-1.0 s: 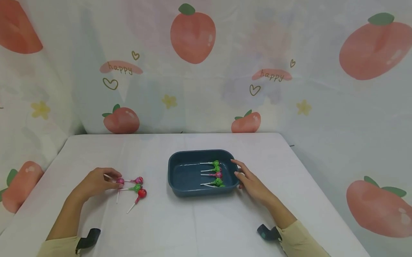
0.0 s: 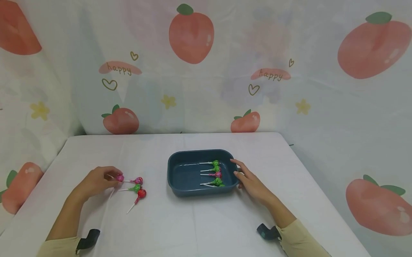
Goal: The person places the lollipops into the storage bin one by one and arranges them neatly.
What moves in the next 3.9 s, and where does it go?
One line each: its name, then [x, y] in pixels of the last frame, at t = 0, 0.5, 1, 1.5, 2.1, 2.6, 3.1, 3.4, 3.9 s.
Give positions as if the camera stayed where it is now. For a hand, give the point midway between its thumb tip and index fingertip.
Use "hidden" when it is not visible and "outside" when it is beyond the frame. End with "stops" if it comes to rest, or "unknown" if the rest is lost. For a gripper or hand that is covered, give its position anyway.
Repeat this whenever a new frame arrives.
pink lollipop: [119, 178] [124, 172] [132, 168] [144, 163] [160, 158] [172, 158] [184, 159] [189, 159] [192, 163]
left hand: [129, 179] [135, 173] [143, 169] [154, 164] [170, 159] [182, 159] [192, 159] [198, 160] [201, 162]

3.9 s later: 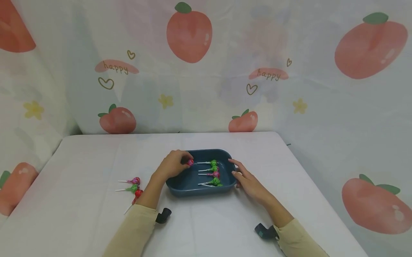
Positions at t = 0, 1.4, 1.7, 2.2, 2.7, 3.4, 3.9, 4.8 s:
left hand: [199, 162] [199, 164] [197, 164] [196, 162] [196, 163] [191, 164] [173, 161] [148, 167]

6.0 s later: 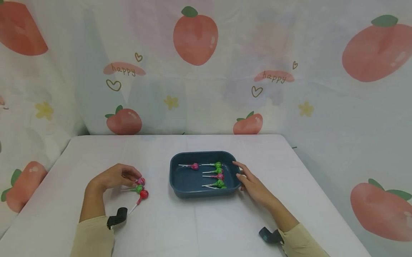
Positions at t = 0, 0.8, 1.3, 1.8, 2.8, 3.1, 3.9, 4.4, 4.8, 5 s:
pink lollipop: [140, 182] [140, 181] [141, 181] [143, 172] [163, 157] [168, 156] [185, 157] [193, 160] [194, 165] [194, 166]
left hand: [147, 181] [151, 182] [152, 181] [153, 171] [173, 156] [178, 156] [194, 157] [202, 160] [202, 165] [202, 166]

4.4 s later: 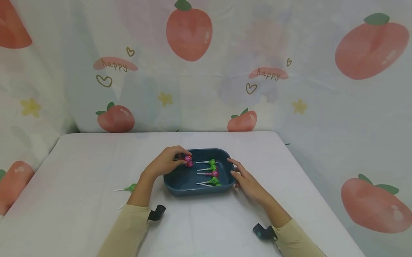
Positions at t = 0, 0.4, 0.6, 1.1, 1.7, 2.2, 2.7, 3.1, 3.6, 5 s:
pink lollipop: [187, 158] [188, 163] [189, 164] [190, 168] [189, 168] stops
left hand: [196, 158] [196, 163] [197, 164] [199, 168] [197, 168] [197, 167] [197, 168] [197, 168] [196, 166] [174, 164]

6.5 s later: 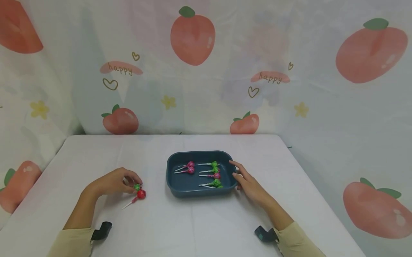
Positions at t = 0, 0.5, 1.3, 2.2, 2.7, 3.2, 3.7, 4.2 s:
green lollipop: [137, 187] [138, 186] [142, 174] [170, 163] [183, 165] [190, 169] [191, 172] [191, 175]
left hand: [147, 189] [147, 188] [153, 175] [179, 165] [192, 166] [200, 170] [201, 173] [200, 175]

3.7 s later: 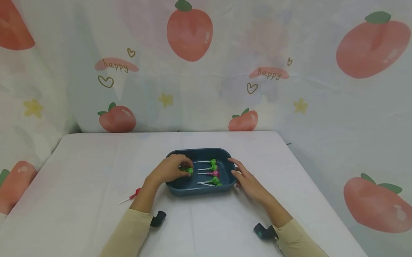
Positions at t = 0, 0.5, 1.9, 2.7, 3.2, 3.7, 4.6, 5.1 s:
red lollipop: [136, 193] [136, 193] [136, 193] [136, 193] [136, 193] [137, 193] [144, 176] [147, 171]
left hand: [199, 171] [198, 174] [196, 171] [168, 171] [154, 190] [150, 194] [153, 180] [156, 174]

